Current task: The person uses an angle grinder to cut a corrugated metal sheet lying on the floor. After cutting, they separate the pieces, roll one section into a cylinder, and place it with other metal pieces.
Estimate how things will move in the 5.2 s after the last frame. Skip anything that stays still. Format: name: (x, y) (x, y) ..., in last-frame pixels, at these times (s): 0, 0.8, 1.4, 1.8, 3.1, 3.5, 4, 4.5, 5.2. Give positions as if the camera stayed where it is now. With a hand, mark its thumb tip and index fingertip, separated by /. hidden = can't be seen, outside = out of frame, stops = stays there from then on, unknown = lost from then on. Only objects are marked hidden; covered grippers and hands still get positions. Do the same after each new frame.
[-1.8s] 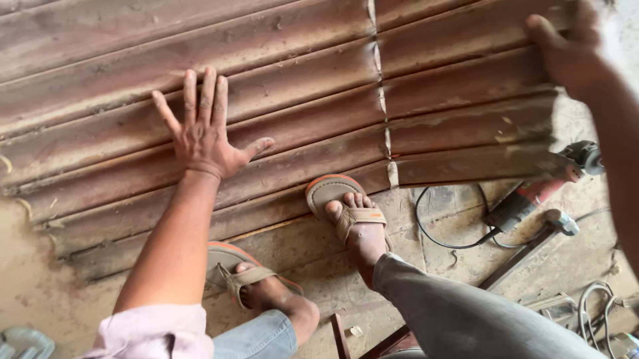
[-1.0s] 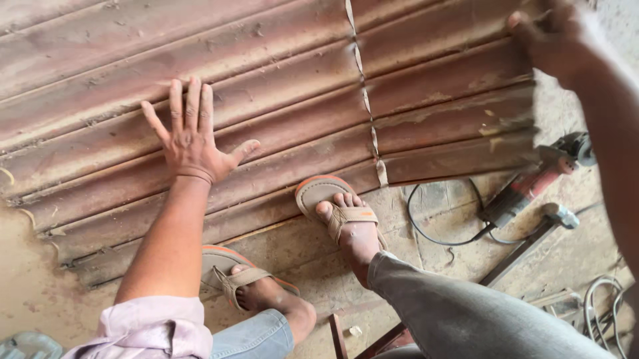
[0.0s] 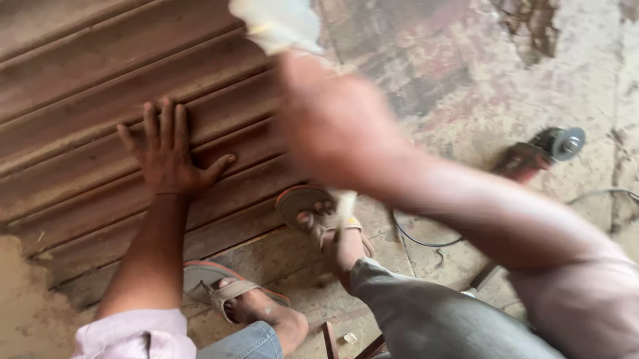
narrow corrugated metal strip: (290, 50) (423, 37) (271, 78) (426, 38) (392, 68) (412, 71) (393, 78) (402, 83) (426, 107)
right hand: (301, 98)/(308, 75) (483, 37)/(504, 30) (246, 128)/(246, 107) (491, 45)/(512, 41) (475, 53)/(491, 56) (306, 218)/(319, 212) (314, 218)/(319, 211) (442, 127)/(447, 130) (438, 181)/(447, 178)

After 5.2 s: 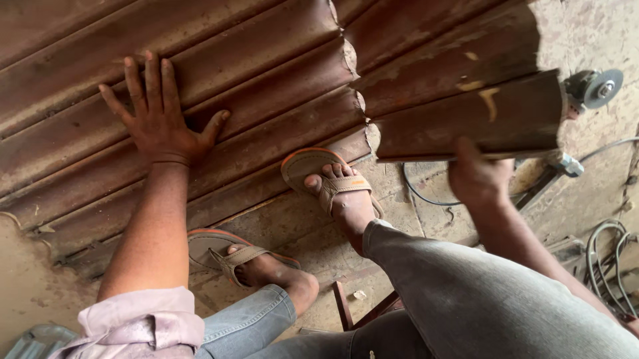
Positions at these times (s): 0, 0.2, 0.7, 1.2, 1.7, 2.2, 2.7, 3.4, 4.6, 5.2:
narrow corrugated metal strip: (444, 50) (447, 46) (445, 42) (425, 64) (337, 70) (458, 62) (446, 52) (440, 67) (436, 53) (475, 77)
left hand: (227, 112)/(164, 59) (228, 112)/(161, 55) (226, 111)/(151, 56) (217, 110)/(132, 65) (204, 103)/(129, 66) (201, 101)/(125, 68) (200, 102)/(130, 68) (192, 106)/(126, 72) (195, 101)/(130, 65) (195, 100)/(130, 67)
right hand: (455, 134)/(464, 131) (471, 114)/(478, 111) (469, 101)/(495, 85) (438, 131)/(470, 112) (328, 167)/(343, 85) (487, 119)/(492, 103) (498, 90)/(508, 75) (457, 84)/(464, 66) (512, 33)/(495, 24) (497, 129)/(483, 107)

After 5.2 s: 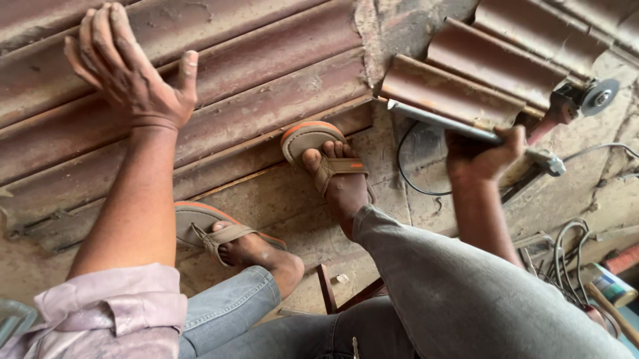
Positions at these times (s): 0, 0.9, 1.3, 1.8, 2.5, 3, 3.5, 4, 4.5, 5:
narrow corrugated metal strip: (504, 60) (439, 31) stops
red and black angle grinder: (554, 115) (548, 118) (506, 87) (465, 112) (424, 149) (414, 142) (424, 150) (497, 112) (516, 125) (570, 141)
left hand: (190, 54)/(113, 2) (215, 55)/(129, 6) (465, 199)/(443, 116) (427, 216)/(414, 170) (257, 168)/(224, 52) (254, 166)/(224, 51) (251, 151)/(223, 50) (461, 191)/(468, 179) (465, 211)/(456, 192) (313, 87)/(283, 36)
right hand: (507, 120)/(492, 97) (524, 112)/(553, 106) (478, 105)/(486, 97) (437, 132)/(462, 102) (407, 168)/(431, 138) (398, 165)/(417, 137) (408, 164)/(426, 138) (464, 127)/(479, 117) (487, 137)/(482, 138) (553, 133)/(527, 123)

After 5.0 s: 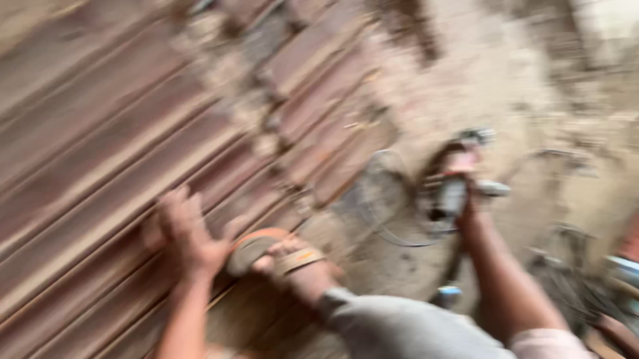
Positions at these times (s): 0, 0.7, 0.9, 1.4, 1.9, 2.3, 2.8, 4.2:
narrow corrugated metal strip: (315, 70) (315, 70) (315, 70) (304, 61) (308, 61) (312, 66) (316, 62) (345, 86)
red and black angle grinder: (457, 175) (444, 169) (434, 179) stops
right hand: (449, 170)/(430, 167) (421, 191)/(450, 171) (378, 175)/(400, 162) (368, 140)/(371, 145) (390, 119)/(391, 117) (361, 153)/(361, 105) (340, 103)/(326, 53) (431, 61)/(440, 86)

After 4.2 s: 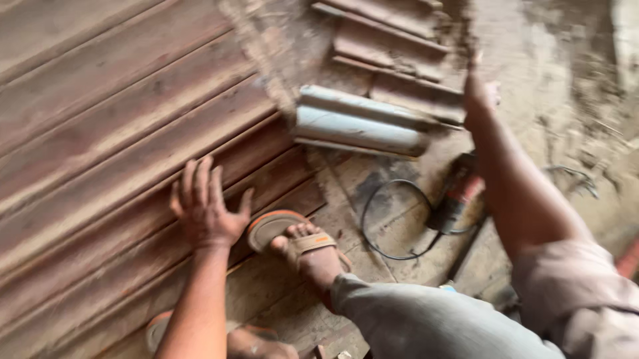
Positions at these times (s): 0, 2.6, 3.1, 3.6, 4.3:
narrow corrugated metal strip: (384, 75) hidden (343, 92) (352, 87) (388, 71)

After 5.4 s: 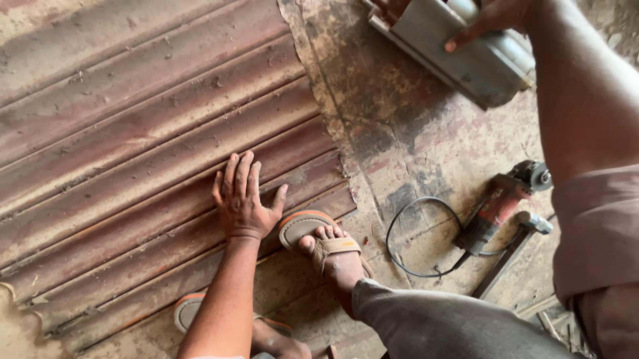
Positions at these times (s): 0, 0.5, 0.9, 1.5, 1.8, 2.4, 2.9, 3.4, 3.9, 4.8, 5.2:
large rusty corrugated metal sheet: (150, 150) (150, 150) (150, 150) (150, 150) (150, 150) (150, 150) (150, 150) (150, 150) (150, 150) (133, 148) (165, 170)
narrow corrugated metal strip: (454, 40) (425, 64) (522, 1) outside (523, 2) (467, 26) outside hidden hidden hidden hidden
left hand: (284, 186)/(257, 162) (284, 187)/(257, 162) (284, 186)/(257, 163) (284, 185)/(257, 162) (284, 186)/(257, 163) (287, 185)/(260, 163) (286, 185)/(258, 161) (286, 193)/(258, 163) (140, 323)/(129, 299) (122, 296)/(117, 284) (131, 307)/(121, 307)
right hand: (450, 66)/outside (425, 93)/outside (496, 33)/outside (464, 25)/outside (467, 41)/(545, 10) (436, 69)/(473, 54) outside (398, 96)/(410, 73) (315, 227)/(285, 216) (288, 163)/(295, 171) (321, 196)/(312, 193)

